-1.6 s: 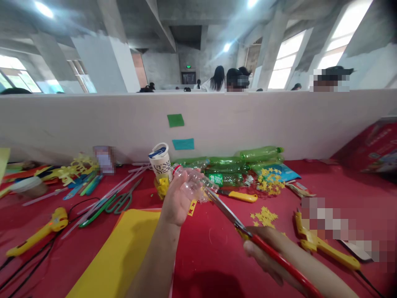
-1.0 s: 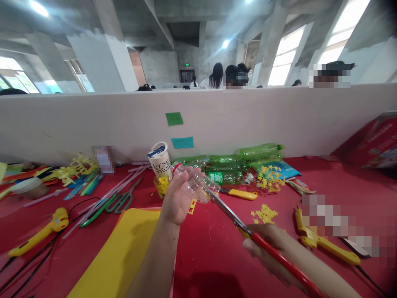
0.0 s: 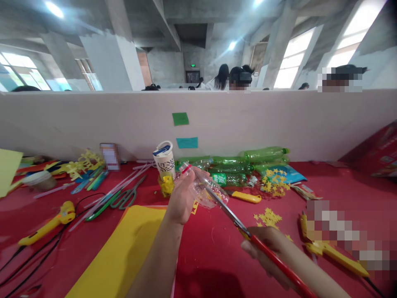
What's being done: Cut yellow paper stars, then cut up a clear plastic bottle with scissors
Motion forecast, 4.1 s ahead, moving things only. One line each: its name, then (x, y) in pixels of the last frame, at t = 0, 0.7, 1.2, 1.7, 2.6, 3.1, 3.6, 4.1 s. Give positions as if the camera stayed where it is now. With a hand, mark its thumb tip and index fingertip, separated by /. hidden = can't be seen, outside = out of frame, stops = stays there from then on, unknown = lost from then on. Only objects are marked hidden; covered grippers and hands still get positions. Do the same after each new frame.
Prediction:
clear plastic bottle top with red neck ring: (204, 185) (210, 190) (212, 192) (213, 193) (194, 179) (198, 180) (202, 181) (201, 182)
left hand: (192, 171)/(201, 171) (201, 174)/(208, 172) unknown
right hand: (236, 242)/(258, 256) (235, 239)/(258, 253) (239, 233)/(254, 250) (232, 238)/(257, 249) (247, 241)/(261, 253) (244, 241)/(255, 257) (244, 241)/(252, 256) unknown

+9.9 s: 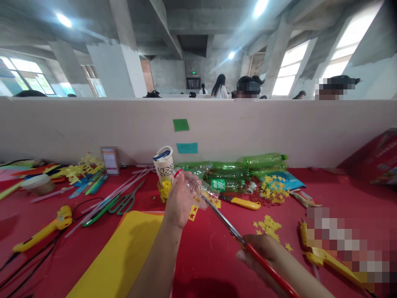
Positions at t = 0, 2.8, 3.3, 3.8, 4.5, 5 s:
right hand: (229, 255)/(255, 261) (228, 243)/(249, 257) (236, 253)/(250, 261) (241, 251)/(258, 262) (238, 251)/(251, 269) (234, 251)/(254, 269)

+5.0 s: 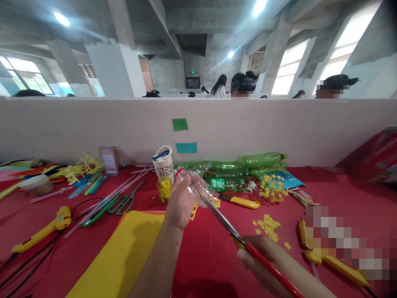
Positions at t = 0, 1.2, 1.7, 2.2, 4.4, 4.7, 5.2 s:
clear plastic bottle top with red neck ring: (198, 187) (199, 189) (204, 193) (204, 194) (190, 184) (195, 185) (197, 186)
left hand: (189, 175)/(191, 174) (187, 174)/(196, 177) (192, 176)/(200, 181) (195, 180)/(197, 180) (179, 173)/(184, 172) (187, 173)/(191, 173) (191, 175)/(193, 173)
right hand: (233, 249)/(253, 267) (222, 250)/(244, 265) (227, 244)/(243, 263) (228, 247)/(245, 262) unknown

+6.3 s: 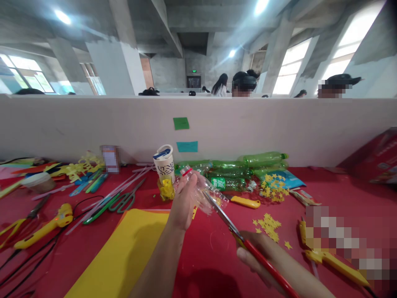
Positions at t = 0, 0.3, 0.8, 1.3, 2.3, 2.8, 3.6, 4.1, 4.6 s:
clear plastic bottle top with red neck ring: (203, 189) (203, 188) (209, 194) (212, 196) (211, 193) (210, 191) (196, 185) stops
right hand: (234, 250)/(249, 262) (229, 247)/(253, 257) (231, 241)/(248, 258) (234, 244)/(246, 258) (228, 244)/(250, 257) (233, 245)/(250, 257) (238, 248)/(253, 262) (237, 249)/(253, 263) (232, 247)/(254, 264)

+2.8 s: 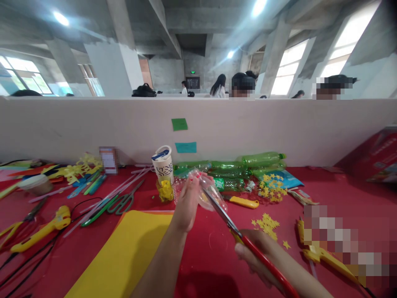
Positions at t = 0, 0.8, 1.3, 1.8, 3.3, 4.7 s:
clear plastic bottle top with red neck ring: (208, 192) (194, 186) (197, 186) (196, 186) (204, 193) hidden
left hand: (195, 176)/(205, 175) (186, 175)/(188, 173) (189, 175)/(190, 173) (188, 176)/(189, 174) (196, 177)/(202, 182) unknown

